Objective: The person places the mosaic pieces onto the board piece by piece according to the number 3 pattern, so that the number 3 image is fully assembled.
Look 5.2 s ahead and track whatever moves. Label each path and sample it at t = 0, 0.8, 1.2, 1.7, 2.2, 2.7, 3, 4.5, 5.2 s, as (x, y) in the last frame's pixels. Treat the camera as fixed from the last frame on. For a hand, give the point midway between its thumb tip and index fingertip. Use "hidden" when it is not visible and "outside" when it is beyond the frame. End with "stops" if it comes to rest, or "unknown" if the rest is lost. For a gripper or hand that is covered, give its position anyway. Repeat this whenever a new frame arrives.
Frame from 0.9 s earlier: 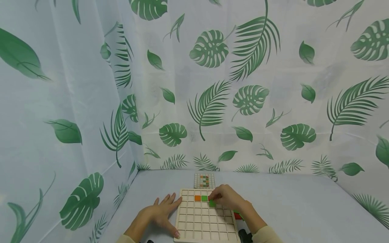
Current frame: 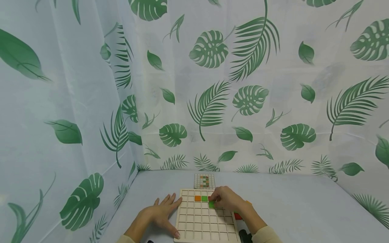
right hand: (218, 203) (218, 204) (219, 205) (219, 205) (221, 197) (227, 193) (230, 192) (237, 199) (238, 200)

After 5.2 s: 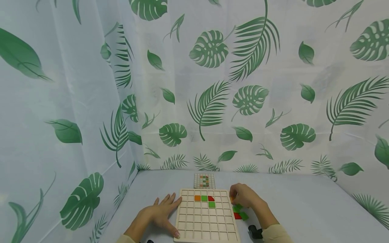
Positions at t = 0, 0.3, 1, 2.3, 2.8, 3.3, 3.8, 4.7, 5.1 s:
orange square mosaic tile: (233, 199) (232, 198) (231, 193) (218, 197) (215, 202) (212, 205) (212, 210) stops
right hand: (238, 200) (238, 198) (235, 192) (221, 195) (218, 200) (217, 202) (217, 207) (218, 211) (218, 211)

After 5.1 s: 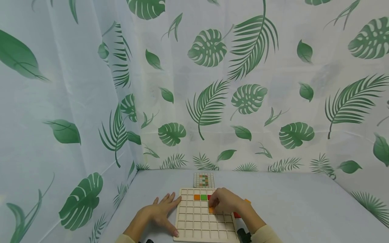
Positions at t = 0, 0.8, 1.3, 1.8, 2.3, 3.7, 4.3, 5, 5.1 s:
green square mosaic tile: hidden hidden (239, 205) (239, 205) (239, 205) (238, 204) (238, 203) (232, 195) (229, 193)
right hand: (218, 210) (221, 198) (227, 193) (233, 193) (238, 195) (245, 203) (246, 202) (236, 193) (233, 191)

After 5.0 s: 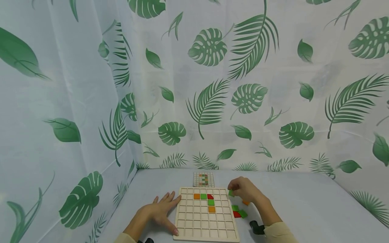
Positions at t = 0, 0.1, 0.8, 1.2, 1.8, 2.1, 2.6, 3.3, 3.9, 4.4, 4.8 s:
green square mosaic tile: (232, 194) (228, 192) (220, 189) (216, 190) (211, 193) (208, 197) (205, 202) (204, 209) stops
right hand: (236, 192) (233, 190) (225, 188) (221, 189) (216, 191) (214, 194) (212, 200) (209, 205) (211, 207) stops

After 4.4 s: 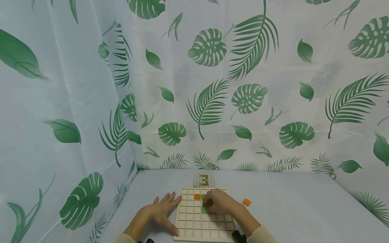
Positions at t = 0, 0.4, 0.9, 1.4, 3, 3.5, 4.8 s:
right hand: (211, 209) (211, 210) (211, 209) (213, 201) (235, 198) (239, 203) (241, 206)

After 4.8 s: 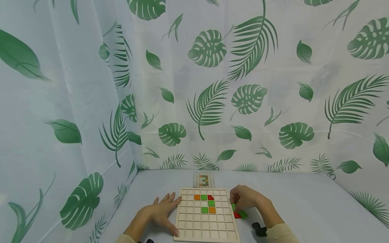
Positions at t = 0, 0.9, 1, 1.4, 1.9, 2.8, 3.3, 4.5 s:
green square mosaic tile: (234, 207) (233, 200) (233, 200) (229, 198) (224, 200) (214, 209) (212, 213) (213, 217)
right hand: (241, 207) (238, 199) (238, 198) (233, 197) (228, 198) (219, 207) (218, 210) (219, 216)

